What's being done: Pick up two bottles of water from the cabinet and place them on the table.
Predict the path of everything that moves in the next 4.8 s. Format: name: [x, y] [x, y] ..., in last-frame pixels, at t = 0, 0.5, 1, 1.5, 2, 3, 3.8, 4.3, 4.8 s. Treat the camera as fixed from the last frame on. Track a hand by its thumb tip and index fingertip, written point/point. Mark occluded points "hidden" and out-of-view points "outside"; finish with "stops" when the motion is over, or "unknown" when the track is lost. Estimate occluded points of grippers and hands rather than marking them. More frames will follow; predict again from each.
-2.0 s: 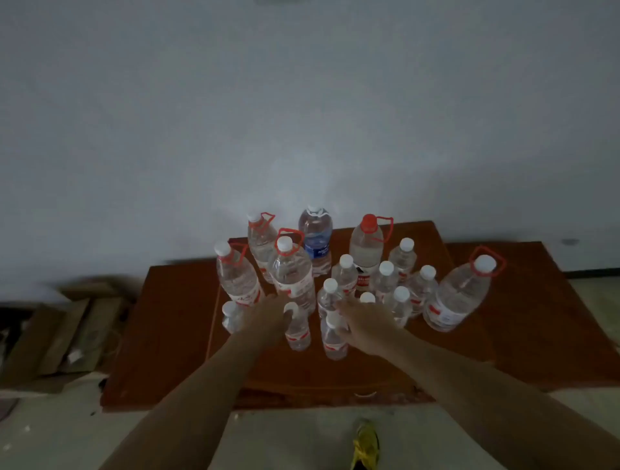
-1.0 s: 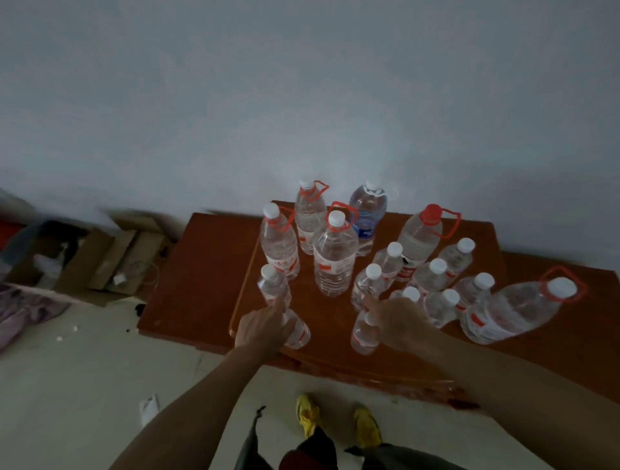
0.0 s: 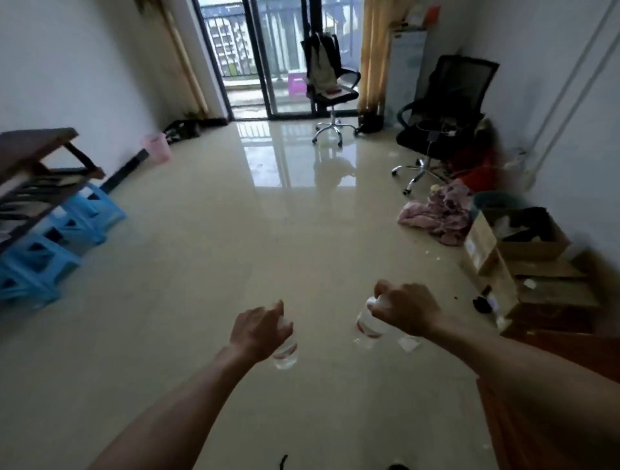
small water bottle with white cap: [284, 347] [167, 279] [91, 244] [27, 195] outside outside outside stops
small water bottle with white cap: [370, 322] [230, 235] [137, 202] [71, 169] [19, 148] outside outside stops
left hand: [292, 320]/[280, 316] [158, 253]/[148, 258] [76, 221]/[68, 226] [10, 176]/[1, 181] outside outside outside outside outside
right hand: [369, 303]/[379, 293] [213, 218]/[219, 212] [118, 187]/[123, 183] [51, 153]/[57, 151] [1, 138]/[4, 134] outside outside outside outside

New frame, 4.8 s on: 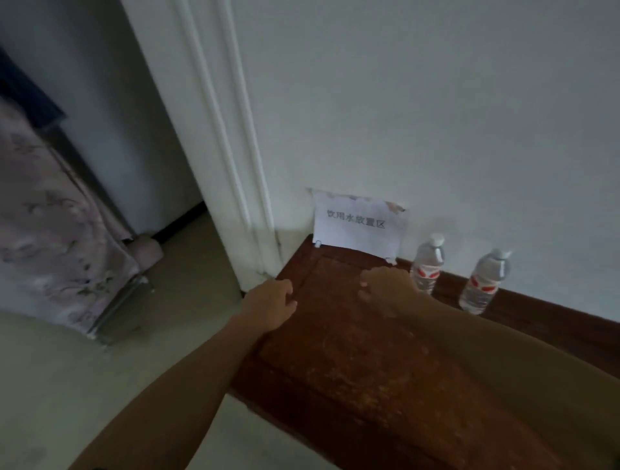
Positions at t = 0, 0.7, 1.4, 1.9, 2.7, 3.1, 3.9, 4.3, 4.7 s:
left hand: [297, 300]/[290, 293] outside unknown
right hand: [358, 287]/[364, 284] outside outside unknown

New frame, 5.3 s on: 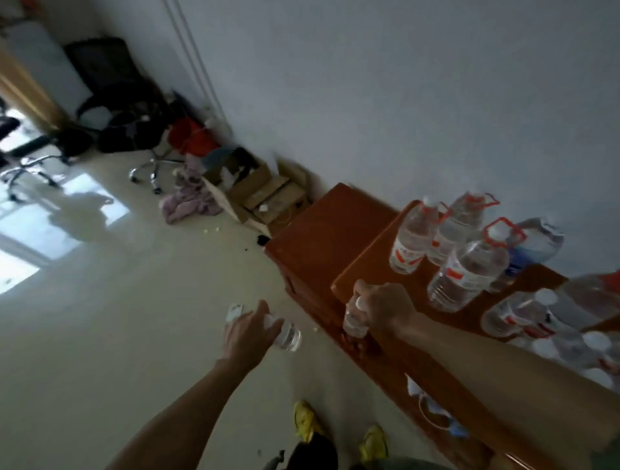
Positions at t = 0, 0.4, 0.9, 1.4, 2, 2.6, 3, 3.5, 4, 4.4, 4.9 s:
small water bottle with white cap: [283, 333] [107, 444] outside outside outside outside hidden hidden hidden hidden hidden
small water bottle with white cap: [356, 318] [196, 372] outside outside outside outside outside hidden hidden hidden hidden
left hand: [282, 317]/[267, 314] [66, 438]/[46, 456] outside outside outside unknown
right hand: [345, 301]/[357, 295] [148, 376]/[159, 357] outside outside outside outside unknown

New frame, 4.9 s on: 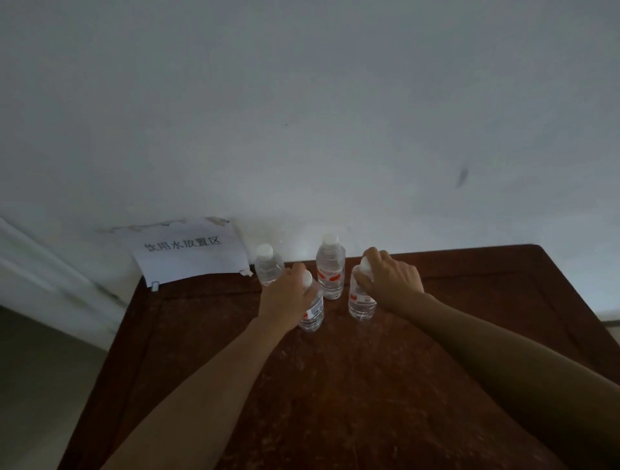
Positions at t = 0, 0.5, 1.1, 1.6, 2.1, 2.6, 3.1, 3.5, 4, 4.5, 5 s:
small water bottle with white cap: [362, 293] [368, 308] stops
left hand: [316, 281]/[305, 272] [247, 378]/[236, 360] outside unknown
right hand: [357, 268]/[370, 259] [311, 304]/[315, 279] outside unknown

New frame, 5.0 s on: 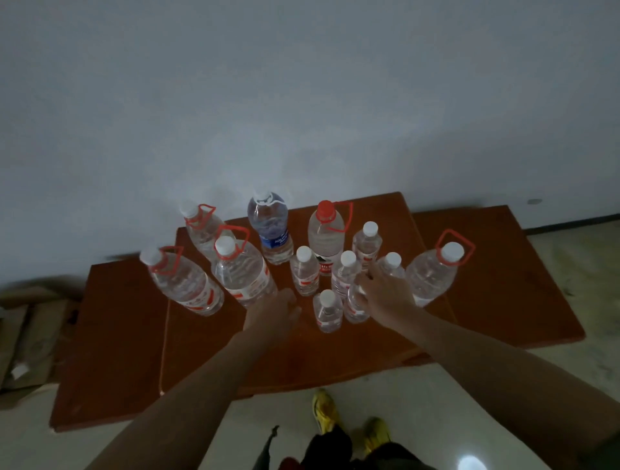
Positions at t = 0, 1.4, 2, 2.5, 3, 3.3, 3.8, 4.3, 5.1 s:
small water bottle with white cap: [327, 311] outside outside hidden hidden hidden hidden hidden hidden
small water bottle with white cap: [356, 302] [280, 395] outside hidden hidden hidden hidden hidden hidden
left hand: [299, 306]/[295, 296] outside unknown
right hand: [356, 289]/[359, 276] [261, 420]/[262, 391] outside unknown

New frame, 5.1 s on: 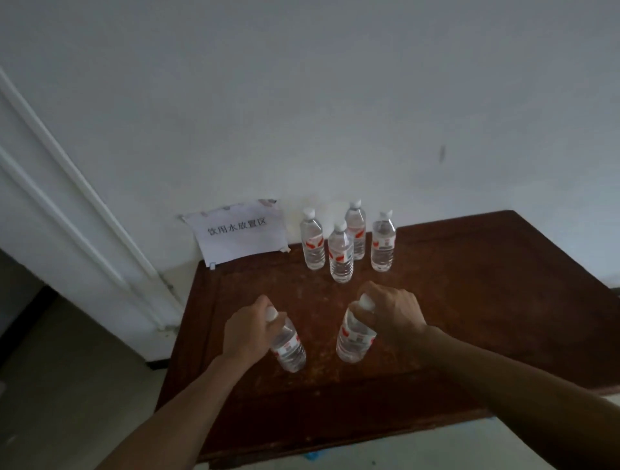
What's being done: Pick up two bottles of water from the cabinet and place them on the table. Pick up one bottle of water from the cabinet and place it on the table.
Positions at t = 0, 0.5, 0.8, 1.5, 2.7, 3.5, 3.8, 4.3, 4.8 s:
small water bottle with white cap: [286, 342] [299, 253] [301, 246] [307, 252] hidden hidden hidden hidden hidden
small water bottle with white cap: [356, 331] [341, 264] [336, 261] [345, 273] hidden hidden hidden hidden hidden
left hand: [285, 310]/[272, 314] [308, 241]/[299, 241] [316, 232]/[308, 230] [278, 286]/[272, 277] unknown
right hand: [352, 305]/[362, 299] [342, 253]/[350, 249] [335, 254]/[346, 248] [333, 248]/[337, 233] unknown

